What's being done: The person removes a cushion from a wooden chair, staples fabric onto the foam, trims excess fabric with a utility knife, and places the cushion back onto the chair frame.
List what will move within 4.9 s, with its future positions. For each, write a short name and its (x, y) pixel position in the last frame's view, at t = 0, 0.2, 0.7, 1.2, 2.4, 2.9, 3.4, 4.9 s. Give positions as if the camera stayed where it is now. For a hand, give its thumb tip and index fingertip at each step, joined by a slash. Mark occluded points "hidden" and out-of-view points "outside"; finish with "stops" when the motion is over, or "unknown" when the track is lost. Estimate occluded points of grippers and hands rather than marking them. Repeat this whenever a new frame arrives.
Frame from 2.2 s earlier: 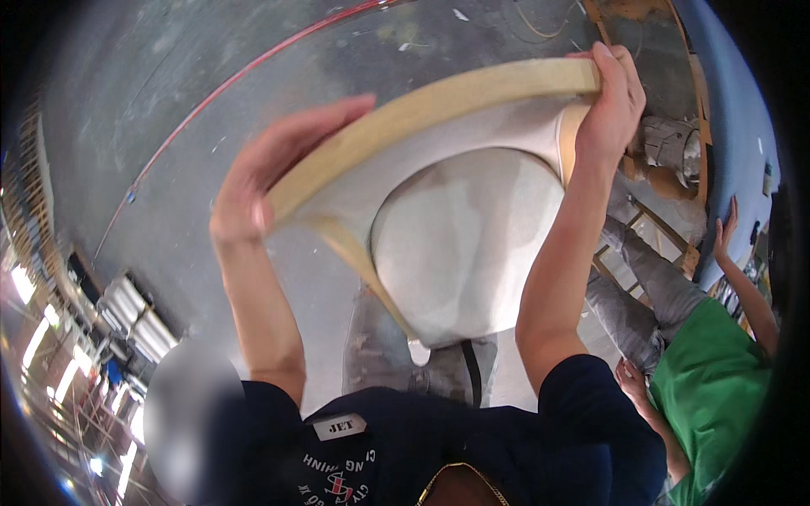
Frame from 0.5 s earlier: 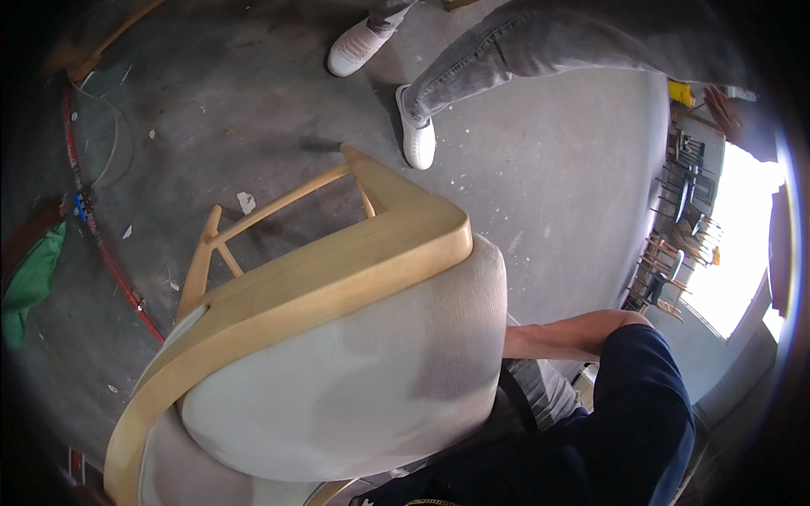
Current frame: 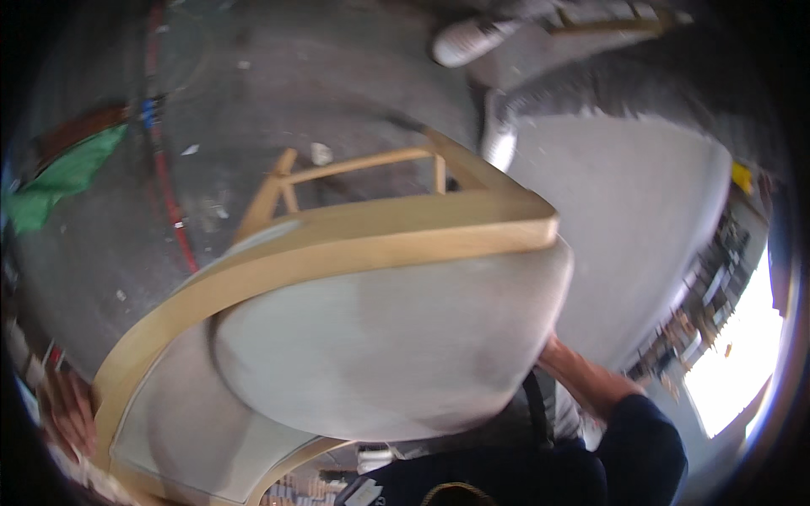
wooden chair with cream cushion: (361, 323) (320, 319) (344, 362) (248, 392) (239, 403) (238, 410) (237, 377) (325, 342)
right hand: (508, 298)/(475, 308) (519, 300)/(489, 312) (504, 280)/(471, 291) (319, 315)/(299, 324) (199, 357)/(205, 370) (204, 363)/(220, 381) (214, 359)/(214, 368) (532, 67)/(488, 58)

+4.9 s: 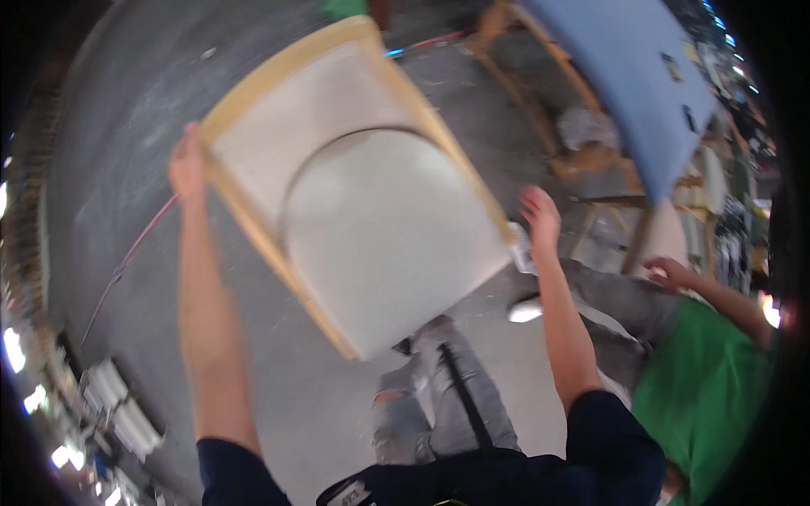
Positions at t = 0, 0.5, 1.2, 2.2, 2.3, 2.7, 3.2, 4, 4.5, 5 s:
wooden chair with cream cushion: (367, 202) (357, 221) (356, 221) (354, 212) (370, 219) (355, 224) (346, 250) stops
left hand: (186, 132)/(184, 140) (175, 124)/(175, 133) (184, 136)/(180, 140) (184, 118)/(177, 133) (189, 119)/(181, 134) (203, 153)/(176, 147) (389, 318)/(374, 294) (382, 299)/(389, 270) (445, 463)/(441, 450) (428, 491)/(410, 474)
right hand: (529, 196)/(520, 191) (318, 19)/(324, 31) (336, 15)/(332, 21) (343, 15)/(343, 17) (362, 50)/(368, 37) (501, 370)/(502, 360) (508, 406)/(504, 403) (499, 434)/(494, 432) (477, 454)/(475, 449) (457, 480)/(474, 465)

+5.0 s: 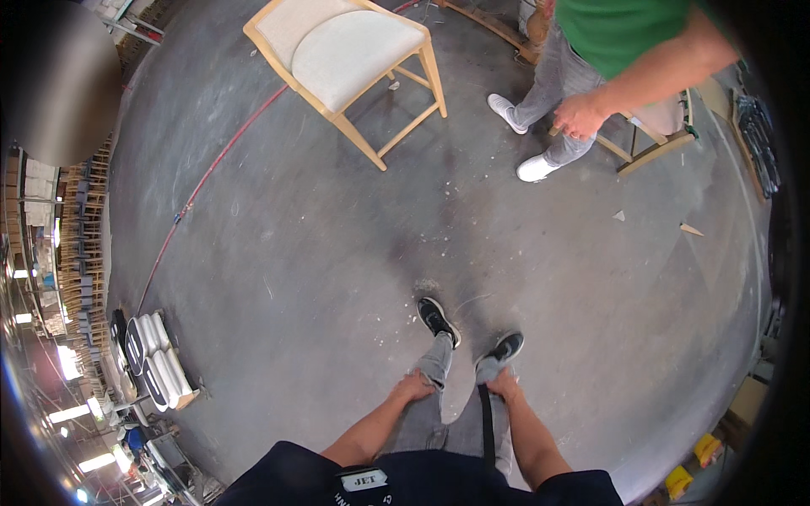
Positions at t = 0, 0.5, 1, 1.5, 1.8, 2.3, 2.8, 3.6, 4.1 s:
left hand: (435, 391)/(416, 366) (444, 409)/(429, 384) (438, 408)/(426, 387) (438, 405)/(426, 383) (438, 404)/(426, 382) (439, 404)/(426, 383) (438, 403)/(426, 381) (437, 402)/(425, 381) (438, 413)/(437, 396)
right hand: (480, 383)/(507, 368) (484, 419)/(502, 410) (482, 416)/(496, 415) (489, 412)/(501, 411) (491, 410)/(501, 410) stops

